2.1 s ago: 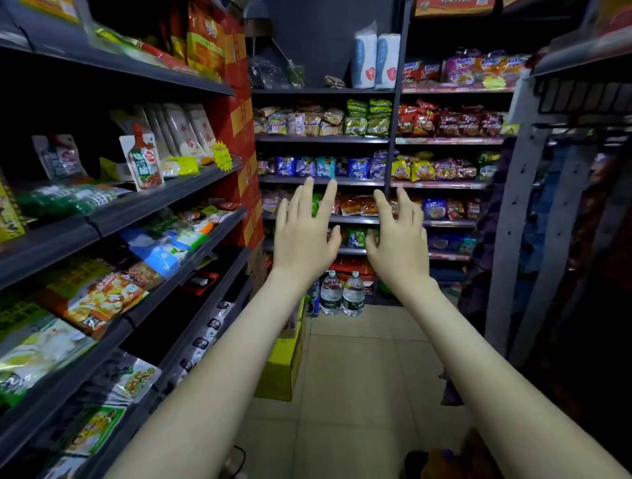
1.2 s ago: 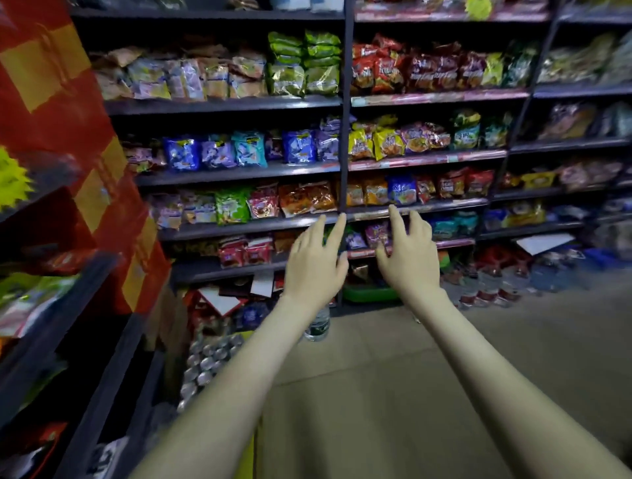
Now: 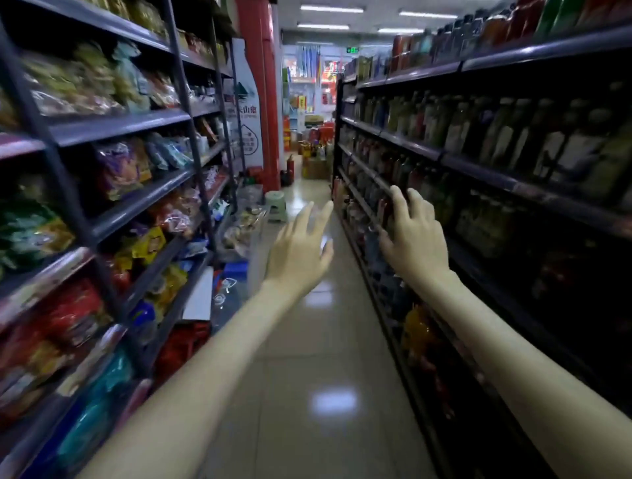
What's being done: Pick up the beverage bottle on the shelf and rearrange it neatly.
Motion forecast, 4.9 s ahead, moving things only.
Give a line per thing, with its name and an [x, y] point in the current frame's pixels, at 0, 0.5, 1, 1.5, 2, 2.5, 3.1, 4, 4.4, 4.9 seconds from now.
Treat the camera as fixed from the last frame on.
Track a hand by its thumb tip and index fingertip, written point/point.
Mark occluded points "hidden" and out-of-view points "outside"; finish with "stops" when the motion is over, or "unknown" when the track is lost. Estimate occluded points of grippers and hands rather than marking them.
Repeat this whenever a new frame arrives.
left hand: [327, 241]/[325, 206] [333, 172]/[334, 152] [335, 140]/[336, 128] [328, 124]/[329, 114] [326, 115]/[326, 108] [337, 112]/[338, 105] [358, 110]/[359, 101] [363, 114]/[363, 102] [361, 114]/[361, 104] [352, 110]/[356, 104]
right hand: [385, 235]/[399, 190] [358, 169]/[370, 146] [352, 140]/[360, 123] [339, 123]/[345, 112] [337, 117]/[342, 107] [350, 113]/[355, 104] [362, 110]/[363, 99] [364, 111]/[364, 102] [358, 109]/[361, 100] [353, 108]/[354, 97]

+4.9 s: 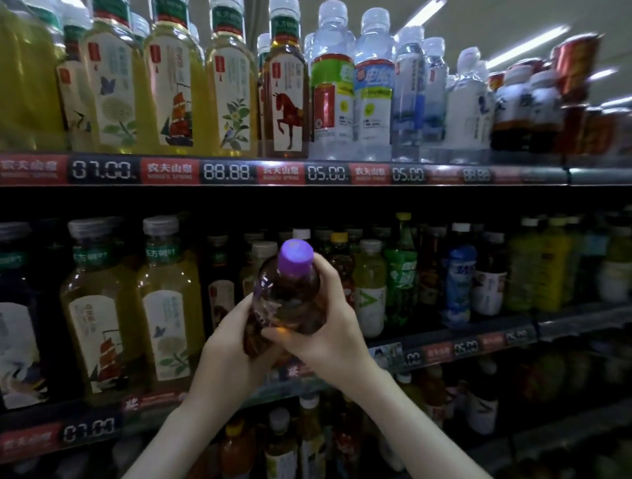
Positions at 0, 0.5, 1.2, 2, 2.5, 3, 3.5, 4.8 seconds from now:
purple-capped iced tea bottle: [286, 301] [518, 307] outside [624, 258] [562, 266] [529, 263] [537, 260] [537, 260]
green tea bottle with white cap: [521, 264] [521, 264] [521, 264] [555, 266] [569, 262] [570, 271] outside outside
teal soda bottle with blue cap: hidden [624, 248] [624, 248] [624, 248] [624, 248] [624, 248] [624, 248] outside
left hand: [290, 342]/[279, 292] [513, 357]/[515, 311] [588, 272]/[565, 240] [564, 273]/[539, 255] [574, 273]/[544, 259] [570, 277]/[540, 259] outside outside
right hand: [269, 326]/[302, 250] [502, 344]/[501, 312] outside [617, 275]/[617, 255] [556, 279]/[565, 245] [524, 277]/[540, 236] [629, 268]/[627, 254] outside

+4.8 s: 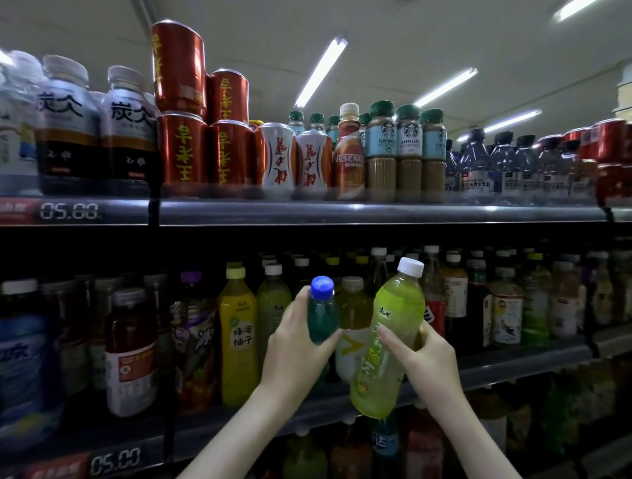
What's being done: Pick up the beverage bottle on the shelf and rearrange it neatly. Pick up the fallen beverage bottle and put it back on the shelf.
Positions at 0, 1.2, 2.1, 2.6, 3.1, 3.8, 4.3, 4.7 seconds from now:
green tea bottle with white cap: [389, 341] outside outside outside outside outside hidden hidden
teal soda bottle with blue cap: [322, 324] outside outside outside outside outside hidden hidden
left hand: [343, 330]/[317, 281] outside outside outside outside outside outside outside
right hand: [376, 331]/[384, 324] outside outside outside outside outside outside outside

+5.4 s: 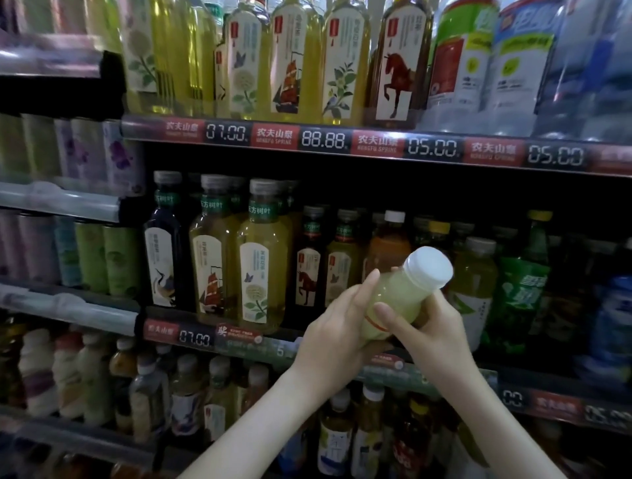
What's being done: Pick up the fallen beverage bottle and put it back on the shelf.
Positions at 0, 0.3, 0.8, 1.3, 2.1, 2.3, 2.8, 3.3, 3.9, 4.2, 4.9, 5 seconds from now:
pale green juice bottle: [403, 294] [451, 315] [550, 332] [596, 359] [513, 411] [509, 478] outside outside outside outside outside outside
left hand: [389, 336]/[372, 268] [398, 323]/[403, 287] [462, 292]/[454, 235] [445, 299]/[444, 245] [525, 472]/[502, 401] outside/[484, 458] outside outside/[605, 410] outside outside outside outside
right hand: [378, 311]/[389, 284] [450, 306]/[454, 285] [555, 316]/[561, 294] [601, 337]/[609, 317] [535, 381]/[532, 346] [519, 429]/[515, 412] outside/[469, 455] [623, 450]/outside outside outside outside outside

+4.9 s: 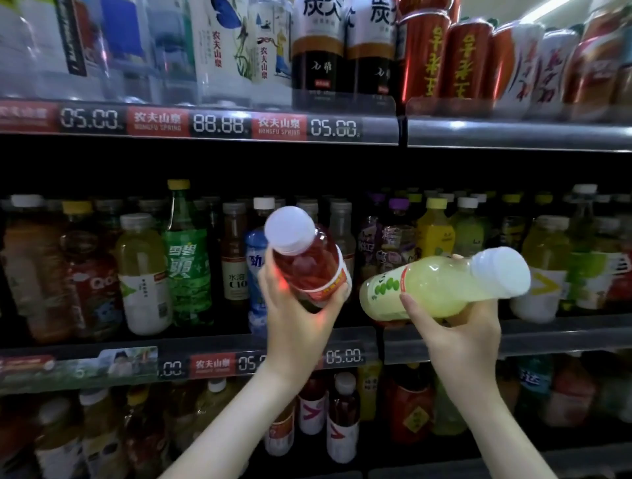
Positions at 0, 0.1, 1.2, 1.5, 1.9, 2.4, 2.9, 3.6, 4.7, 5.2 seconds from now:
pale green juice bottle: [439, 286] [416, 277] [311, 265] [333, 271] [337, 274] [306, 269] stops
red drink bottle with red-and-white label: [308, 259] [278, 257] [256, 314] [240, 308] [223, 300] [220, 301] [291, 422] [318, 464] [301, 419] [315, 416]
left hand: [348, 285]/[278, 240] [326, 289]/[251, 243] [278, 349]/[233, 276] [265, 335]/[219, 275] [249, 322]/[198, 266] [244, 329]/[198, 264] [303, 475]/[275, 373] [243, 449]/[241, 397] [316, 436]/[285, 405] [333, 432]/[300, 409]
right hand: [403, 302]/[448, 262] [380, 289]/[424, 254] [293, 295]/[318, 263] [316, 296]/[336, 270] [325, 301]/[352, 262] [299, 295]/[311, 264] [269, 457]/[286, 386] outside/[322, 435] [327, 422]/[343, 394] [332, 414]/[349, 394]

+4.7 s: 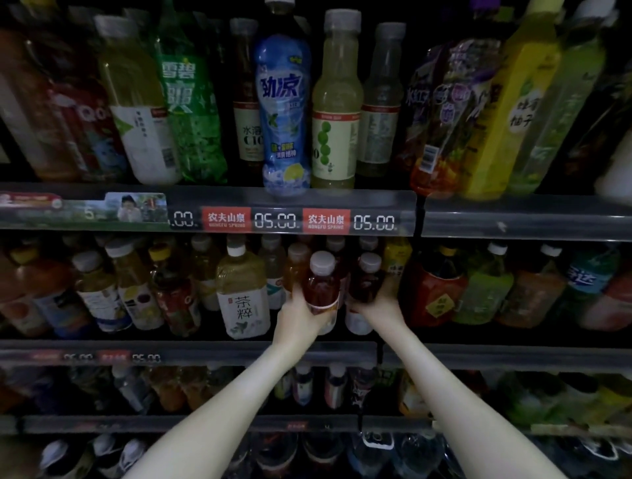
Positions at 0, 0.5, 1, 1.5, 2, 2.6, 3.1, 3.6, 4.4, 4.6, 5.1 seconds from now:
red drink bottle with red-and-white label: [321, 291] [336, 292] stops
large tea bottle with white label: [242, 291] [242, 291] [242, 291] [225, 297] [221, 306] [203, 326] outside outside [619, 454] [585, 433] [554, 405]
left hand: [336, 306]/[306, 279] [353, 307]/[321, 286] [254, 297]/[244, 254] [232, 300]/[240, 270] [226, 310]/[245, 270] [218, 357]/[202, 284] outside/[323, 416] outside [599, 478]/[584, 447] [558, 446]/[554, 430] [523, 416]/[518, 402]
right hand: [347, 298]/[366, 276] [353, 292]/[373, 276] [313, 309]/[313, 276] [289, 285]/[290, 253] [247, 316]/[260, 255] [216, 344]/[233, 303] [329, 420]/[351, 360] outside [619, 449]/outside [581, 435]/[605, 441] [541, 417]/[549, 411]

